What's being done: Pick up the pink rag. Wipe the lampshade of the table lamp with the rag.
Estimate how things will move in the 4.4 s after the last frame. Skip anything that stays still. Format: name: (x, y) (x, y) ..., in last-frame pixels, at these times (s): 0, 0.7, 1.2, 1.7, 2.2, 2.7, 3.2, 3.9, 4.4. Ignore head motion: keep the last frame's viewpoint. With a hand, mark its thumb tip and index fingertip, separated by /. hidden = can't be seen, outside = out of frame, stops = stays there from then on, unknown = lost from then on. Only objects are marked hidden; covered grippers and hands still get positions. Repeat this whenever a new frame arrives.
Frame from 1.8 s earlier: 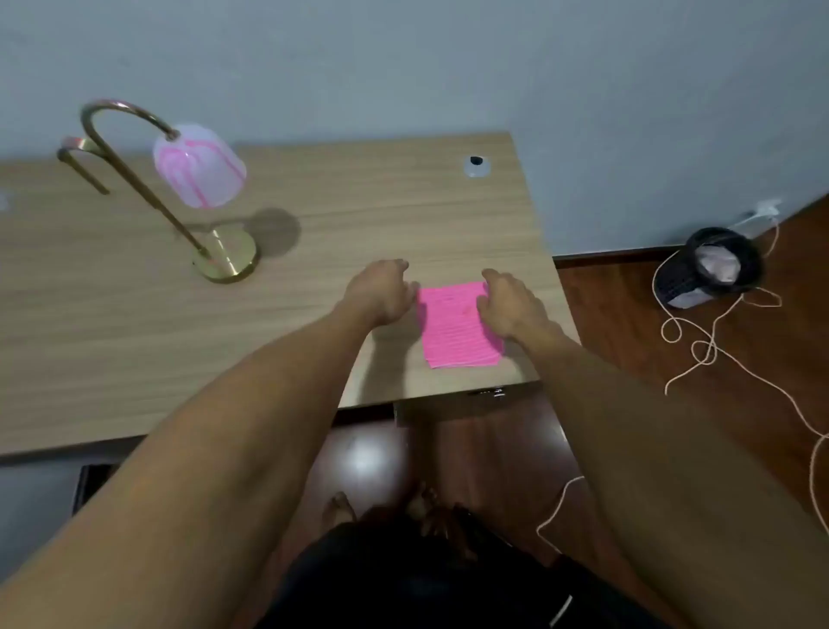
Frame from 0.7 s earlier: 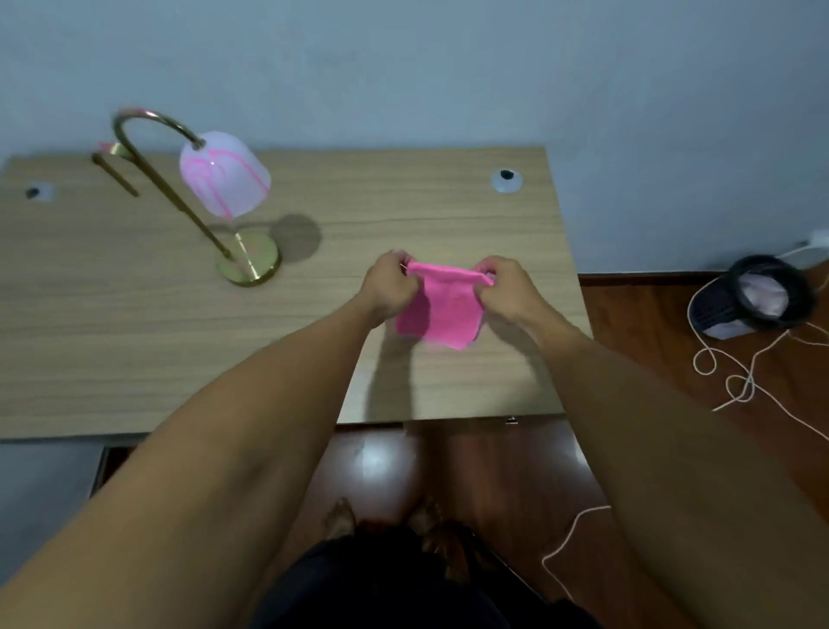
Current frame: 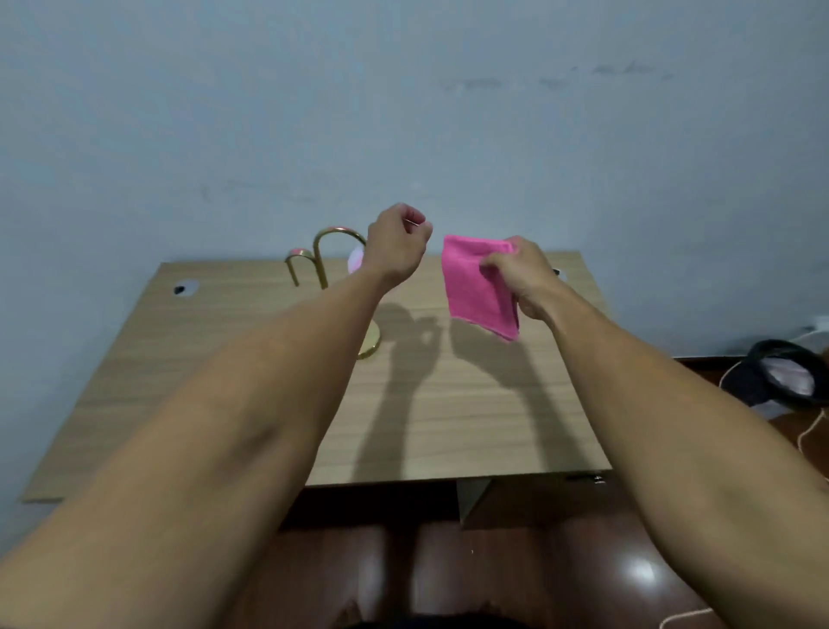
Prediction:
pink rag: (478, 284) (407, 273) (377, 255) (366, 247) (365, 246) (374, 251) (376, 257) (365, 273) (366, 271)
left hand: (425, 223)/(424, 225) (319, 232)/(318, 223) (326, 235)/(327, 233) stops
right hand: (483, 267)/(484, 259) (429, 254)/(413, 248) (361, 264)/(371, 240) (367, 261)/(371, 231) (370, 251)/(374, 230) (378, 250)/(385, 230) (373, 275)/(390, 249) (346, 301)/(350, 272) (359, 306)/(354, 274)

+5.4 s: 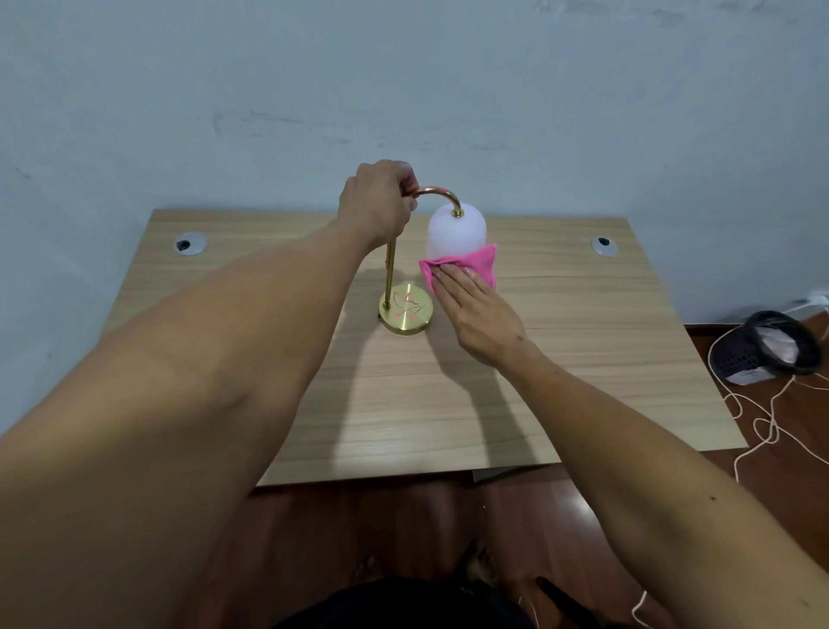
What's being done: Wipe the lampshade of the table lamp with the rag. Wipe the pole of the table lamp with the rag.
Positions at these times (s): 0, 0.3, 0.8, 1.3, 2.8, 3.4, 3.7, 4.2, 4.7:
pink rag: (462, 267) (478, 313) (487, 245) (489, 244) (488, 219) (479, 256) (493, 312) (441, 161) (449, 206)
left hand: (410, 202)/(413, 199) (409, 201)/(413, 199) (411, 200)/(414, 197) (410, 202)/(413, 199) (414, 202)/(411, 197) (414, 204)/(412, 199) (405, 228)/(383, 177) (362, 245)/(340, 221) (360, 232)/(358, 235)
right hand: (462, 307)/(439, 275) (493, 295)/(488, 274) (473, 250)/(490, 218) (487, 249)/(491, 225) (476, 230)/(485, 201) (468, 299)/(464, 260) (521, 288)/(502, 272) (450, 164)/(434, 150) (418, 205)/(415, 170)

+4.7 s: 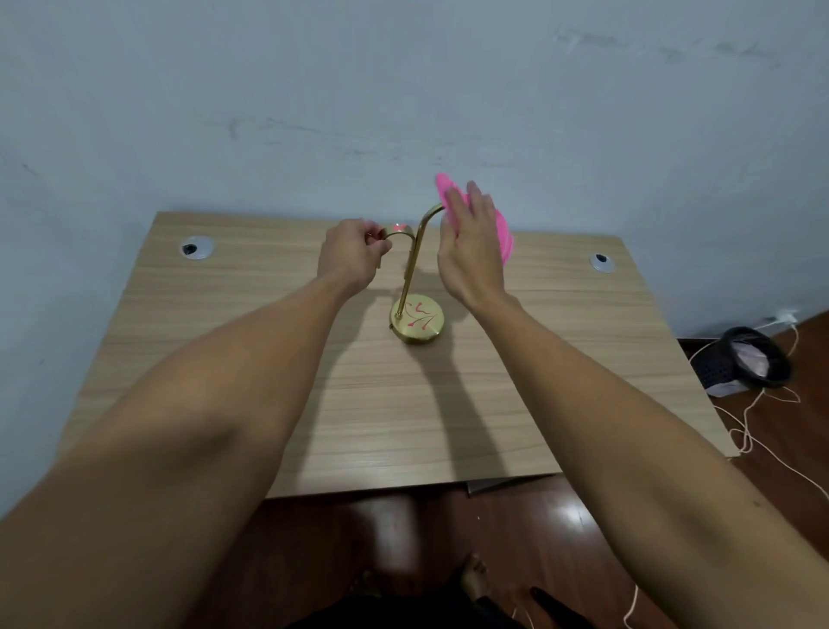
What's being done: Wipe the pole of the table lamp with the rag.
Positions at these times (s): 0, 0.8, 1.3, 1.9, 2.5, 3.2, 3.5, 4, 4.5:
pink rag: (479, 220) (471, 217) (486, 219) (470, 225) (488, 231) (436, 283) (431, 244) (444, 256) (419, 231)
left hand: (385, 243)/(383, 245) (383, 243)/(383, 247) (382, 243)/(381, 247) (383, 243)/(383, 245) (385, 246)/(381, 249) (387, 247)/(384, 246) (387, 248)/(385, 246) (384, 261)/(385, 254) (370, 264)/(382, 263)
right hand: (450, 218)/(447, 185) (445, 236)/(446, 192) (459, 246)/(478, 204) (477, 229)/(475, 206) (443, 239)/(438, 200) (450, 257)/(447, 253) (435, 229)/(417, 231) (480, 253)/(477, 231) (393, 263)/(386, 225)

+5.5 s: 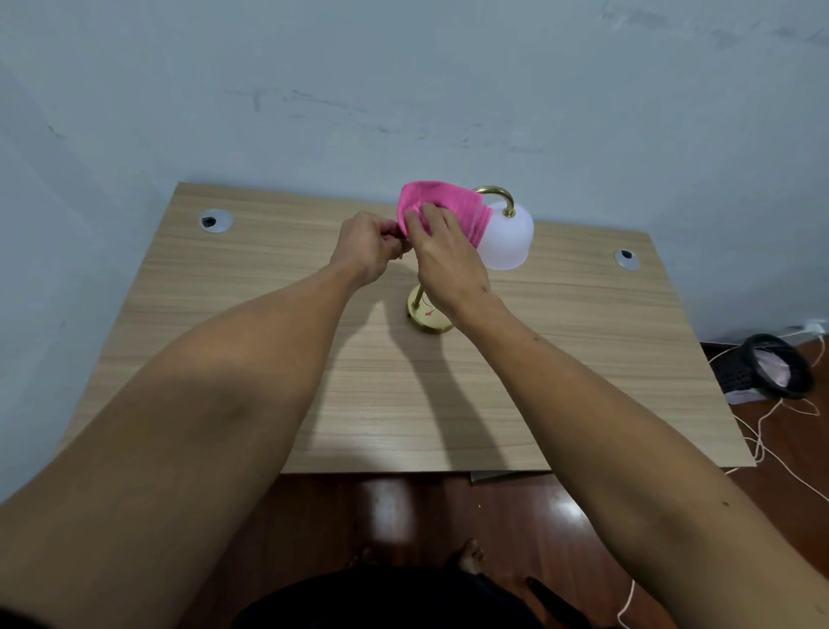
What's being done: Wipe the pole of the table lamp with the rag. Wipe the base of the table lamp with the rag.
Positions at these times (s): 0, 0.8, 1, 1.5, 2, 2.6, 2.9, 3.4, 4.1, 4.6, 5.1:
pink rag: (444, 209) (461, 245) (469, 259) (443, 228) (440, 234) (447, 224) (443, 253) (440, 232) (482, 330) (484, 305) (455, 300)
left hand: (395, 250)/(404, 247) (405, 249)/(402, 246) (405, 249)/(401, 247) (402, 250)/(400, 247) (401, 249)/(405, 250) (398, 243)/(401, 248) (397, 244)/(398, 251) (398, 244)/(397, 252) (409, 258)/(387, 256) (443, 255)/(435, 260) (438, 257)/(431, 271)
right hand: (434, 244)/(417, 213) (467, 274)/(442, 255) (500, 264)/(484, 239) (450, 273)/(432, 218) (447, 273)/(426, 228) (449, 248)/(428, 217) (451, 276)/(436, 247) (446, 260)/(433, 216) (503, 323)/(486, 305) (503, 284)/(491, 276) (426, 310)/(426, 284)

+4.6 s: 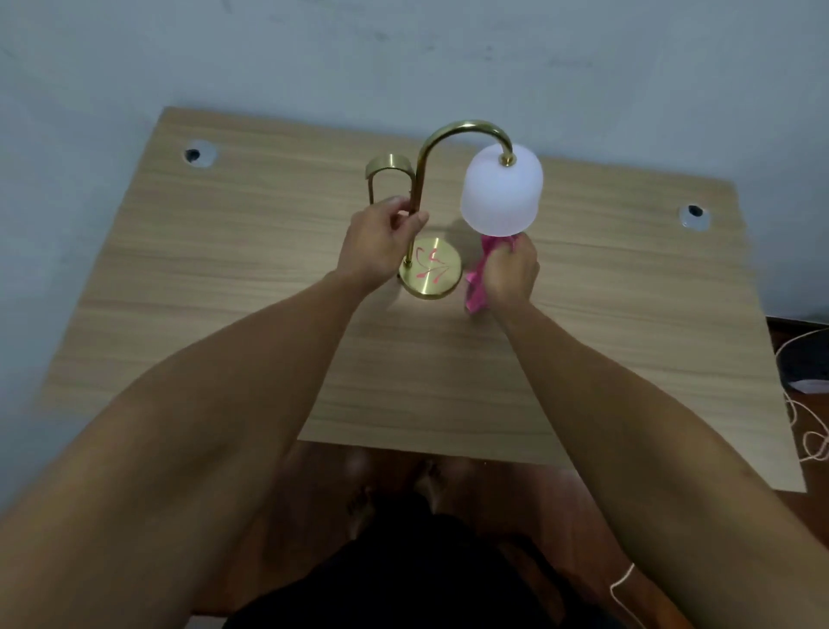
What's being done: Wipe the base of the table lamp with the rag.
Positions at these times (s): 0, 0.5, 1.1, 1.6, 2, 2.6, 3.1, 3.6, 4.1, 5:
pink rag: (483, 272) (455, 261) (459, 253) (459, 263) (450, 285) (437, 288) (467, 252) (436, 283) (474, 262) (454, 232)
right hand: (507, 248)/(496, 237) (418, 271)/(422, 240) (430, 275)/(429, 239) (425, 280)/(437, 250) (415, 313)/(421, 280) (390, 309)/(402, 281) (431, 265)/(437, 236) (395, 313)/(400, 282) (438, 271)/(448, 244) (423, 257)/(411, 233)

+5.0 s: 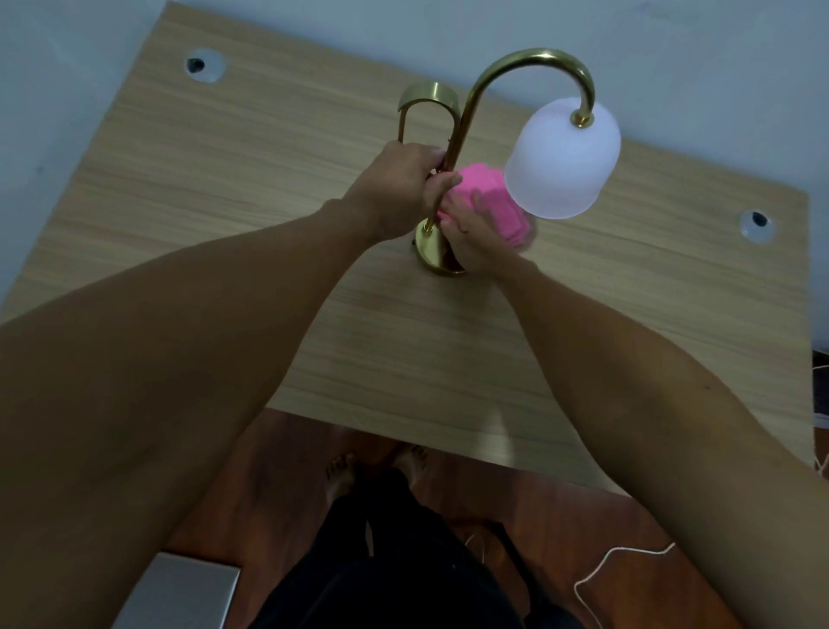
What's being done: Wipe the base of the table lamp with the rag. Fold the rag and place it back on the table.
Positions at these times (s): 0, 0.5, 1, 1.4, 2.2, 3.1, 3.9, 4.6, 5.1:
pink rag: (487, 202) (481, 247) (480, 257) (484, 207) (488, 267) (542, 242) (486, 261) (406, 318) (444, 326)
left hand: (457, 170)/(446, 187) (457, 172)/(444, 192) (457, 174)/(444, 192) (458, 174)/(448, 184) (457, 176)/(445, 188) (459, 175)/(450, 186) (456, 176)/(446, 190) (383, 227)/(391, 243) (392, 274)/(394, 281)
right hand: (447, 226)/(438, 196) (454, 281)/(449, 244) (471, 299)/(457, 274) (479, 213)/(472, 211) (473, 281)/(463, 269) (535, 255)/(511, 238) (463, 271)/(463, 248) (424, 297)/(414, 283) (472, 290)/(470, 273)

